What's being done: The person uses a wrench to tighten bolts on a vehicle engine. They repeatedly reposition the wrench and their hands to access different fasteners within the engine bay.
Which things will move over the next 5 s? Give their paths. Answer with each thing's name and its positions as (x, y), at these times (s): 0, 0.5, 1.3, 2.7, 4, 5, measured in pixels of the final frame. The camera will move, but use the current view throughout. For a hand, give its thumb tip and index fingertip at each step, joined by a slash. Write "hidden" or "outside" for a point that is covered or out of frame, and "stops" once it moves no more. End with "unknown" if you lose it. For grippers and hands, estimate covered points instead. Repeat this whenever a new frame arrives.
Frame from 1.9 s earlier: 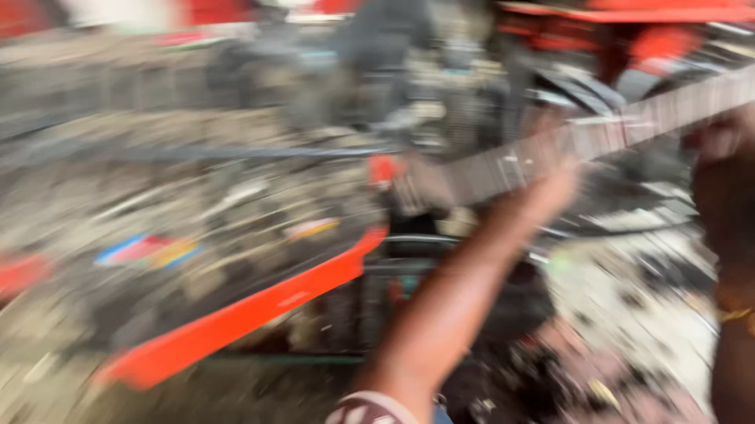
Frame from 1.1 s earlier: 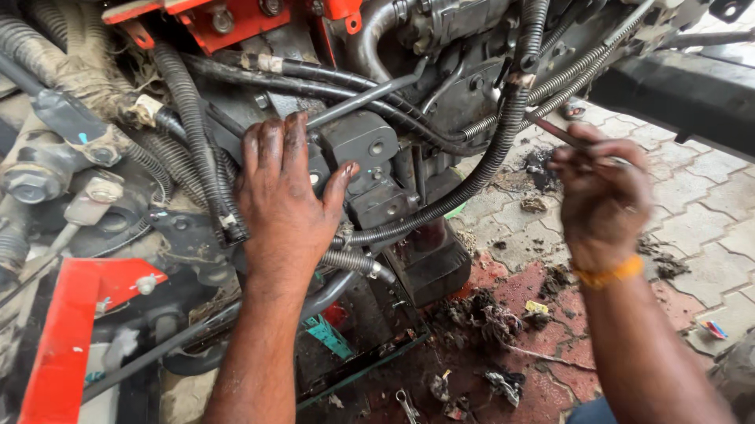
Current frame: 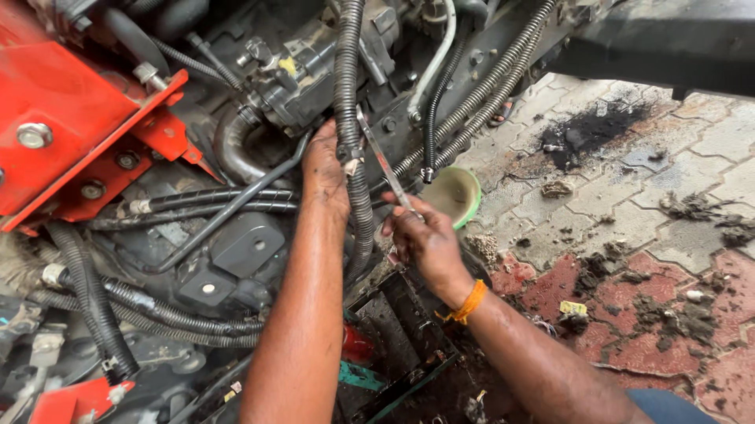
silver combination wrench: (389, 174) (427, 89) (382, 187) (370, 167) (402, 102) (405, 94)
left hand: (350, 131)/(356, 115) (352, 127)/(356, 107) (355, 125)/(365, 114) (350, 124)/(361, 112) (352, 119)/(363, 107) (355, 113)/(361, 103)
right hand: (401, 211)/(386, 198) (461, 96)/(448, 97) (387, 196)/(375, 185) (358, 166)/(357, 164) (416, 118)/(407, 120) (414, 113)/(408, 116)

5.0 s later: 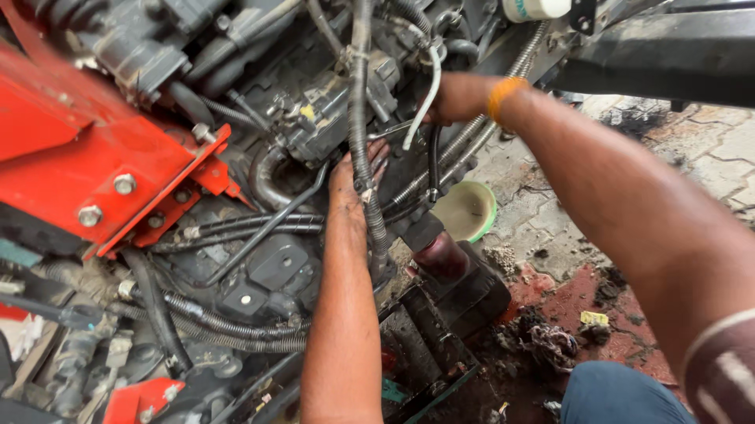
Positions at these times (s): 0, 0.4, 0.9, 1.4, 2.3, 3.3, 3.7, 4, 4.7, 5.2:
silver combination wrench: (413, 122) (419, 144) (388, 195) (417, 143) (414, 150) (414, 127) (418, 140) (396, 186) (411, 143) (433, 171)
left hand: (369, 142)/(374, 133) (376, 151)/(383, 147) (364, 144)/(372, 128) (374, 151)/(382, 146) (365, 153)/(369, 135) (355, 151)/(366, 134) (361, 151)/(371, 144) (356, 155)/(370, 143) (347, 148)/(365, 138) (366, 186)/(372, 166)
right hand: (422, 139)/(416, 142) (438, 150)/(422, 155) (374, 187)/(368, 188) (420, 142)/(417, 148) (411, 172)/(400, 163) (415, 147)/(409, 140) (420, 138)/(419, 143) (399, 183)/(394, 186) (413, 151)/(405, 147) (439, 168)/(431, 175)

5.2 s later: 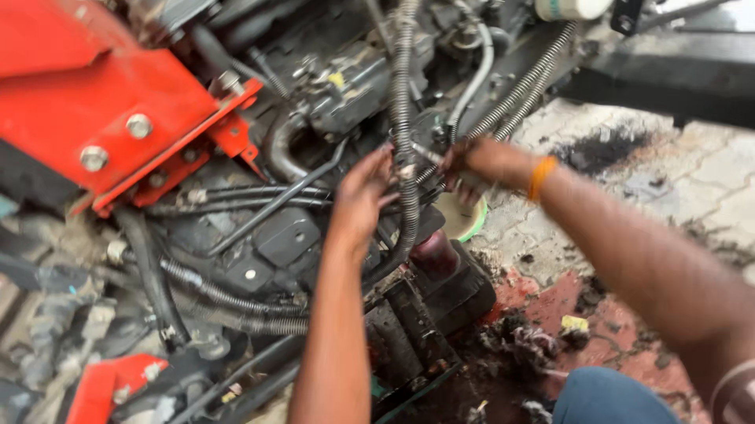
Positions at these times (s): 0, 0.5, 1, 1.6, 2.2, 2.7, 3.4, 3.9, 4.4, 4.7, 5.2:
silver combination wrench: (446, 164) (408, 175) (441, 142) (476, 131) (421, 171) (492, 110) (436, 165) (458, 92) (427, 167) (391, 180) (453, 123)
left hand: (383, 170)/(389, 150) (293, 236)/(239, 218) (305, 230)/(247, 223) (305, 234)/(251, 227) (307, 233)/(252, 227) (304, 235)/(248, 227) (300, 239)/(250, 228) (298, 238)/(242, 225) (296, 233)/(243, 226) (288, 239)/(240, 234) (290, 236)/(235, 236)
right hand: (453, 161)/(443, 168) (410, 141)/(405, 164) (447, 119)/(443, 136) (486, 129)/(493, 138) (418, 150)/(415, 157) (502, 112)/(485, 100) (427, 140)/(430, 155) (474, 90)/(480, 90) (423, 132)/(415, 147) (392, 144)/(393, 153) (461, 123)/(454, 131)

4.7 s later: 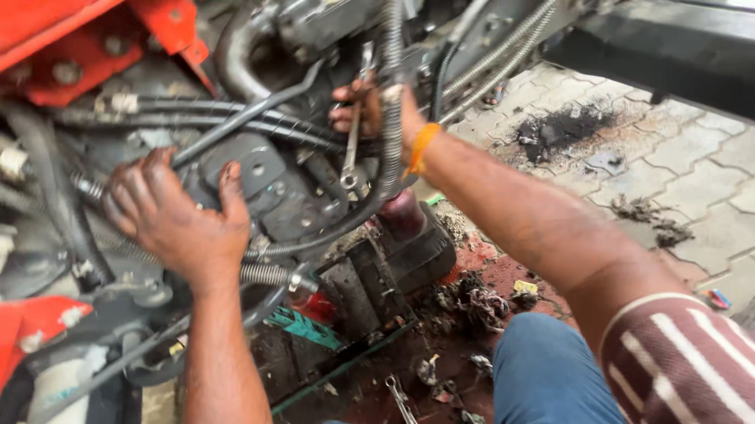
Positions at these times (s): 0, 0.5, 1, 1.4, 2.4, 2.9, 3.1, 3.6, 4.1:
silver combination wrench: (357, 118) (430, 59) (346, 118) (369, 121) (346, 117) (414, 49) (418, 66) (358, 113) (415, 69)
left hand: (231, 168)/(170, 156) (235, 165)/(165, 160) (222, 171)/(149, 166) (221, 169)/(152, 166) (218, 171)/(150, 173) (219, 168)/(153, 172) (217, 169)/(149, 174) (209, 176)/(142, 178) (211, 175)/(142, 177)
right hand: (361, 75)/(362, 86) (439, 60)/(430, 69) (354, 74)/(353, 73) (368, 75)/(364, 69) (356, 70)/(352, 70) (416, 49)/(412, 56) (413, 70)/(417, 75) (358, 75)/(348, 78) (409, 70)/(411, 76)

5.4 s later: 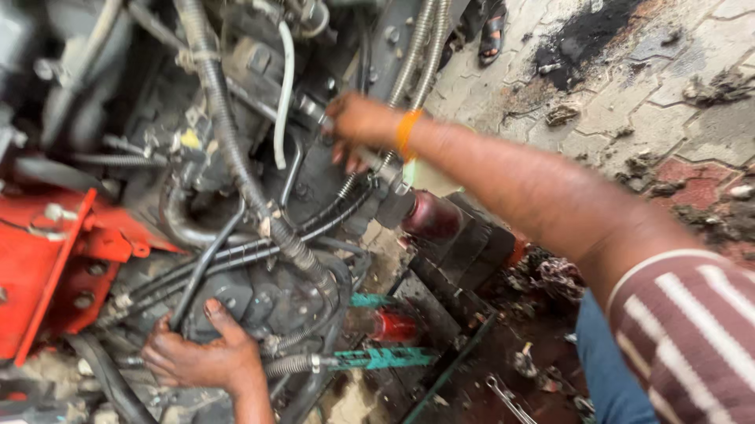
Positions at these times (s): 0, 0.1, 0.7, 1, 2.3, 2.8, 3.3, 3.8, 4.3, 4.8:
silver combination wrench: (352, 144) (336, 159) (327, 174) (343, 119) (331, 161) (357, 58) (366, 115) (333, 154) (375, 79) (349, 135)
left hand: (214, 302)/(178, 322) (213, 302)/(176, 322) (215, 302)/(177, 322) (219, 295)/(178, 317) (227, 278)/(175, 297) (228, 279)/(179, 292) (229, 279)/(185, 286) stops
right hand: (331, 128)/(330, 127) (318, 137)/(312, 135) (304, 151)/(297, 150) (321, 118)/(315, 131) (312, 136)/(312, 140) (350, 70)/(356, 68) (356, 99)/(357, 115) (316, 131)/(310, 140) (364, 80)/(359, 82) (331, 109)/(328, 119)

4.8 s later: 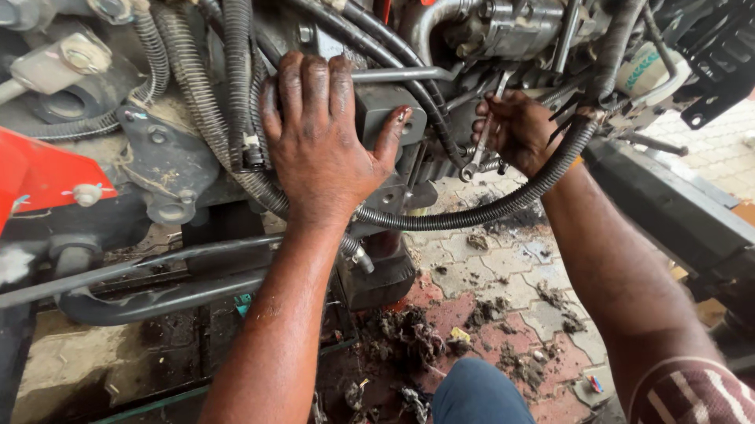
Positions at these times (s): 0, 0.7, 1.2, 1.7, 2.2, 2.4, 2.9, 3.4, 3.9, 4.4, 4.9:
silver combination wrench: (487, 124) (484, 129) (522, 110) (465, 115) (465, 114) (463, 115) (475, 104) (478, 104) (492, 125) (472, 128) (446, 134)
left hand: (403, 107)/(335, 60) (401, 112)/(335, 64) (393, 111)/(326, 63) (386, 108)/(326, 62) (376, 109)/(315, 66) (374, 111)/(314, 67) (378, 107)/(316, 65) (376, 108)/(309, 65) (369, 108)/(301, 75) (355, 111)/(287, 79) (366, 112)/(297, 78)
right hand: (502, 97)/(492, 99) (495, 99)/(487, 97) (535, 94)/(525, 98) (485, 69)/(492, 75) (492, 65)/(492, 83) (495, 68)/(492, 83) (491, 69)/(492, 86) (495, 61)/(491, 80) (529, 100)/(516, 94) (474, 108)/(466, 110) (461, 89)/(460, 84)

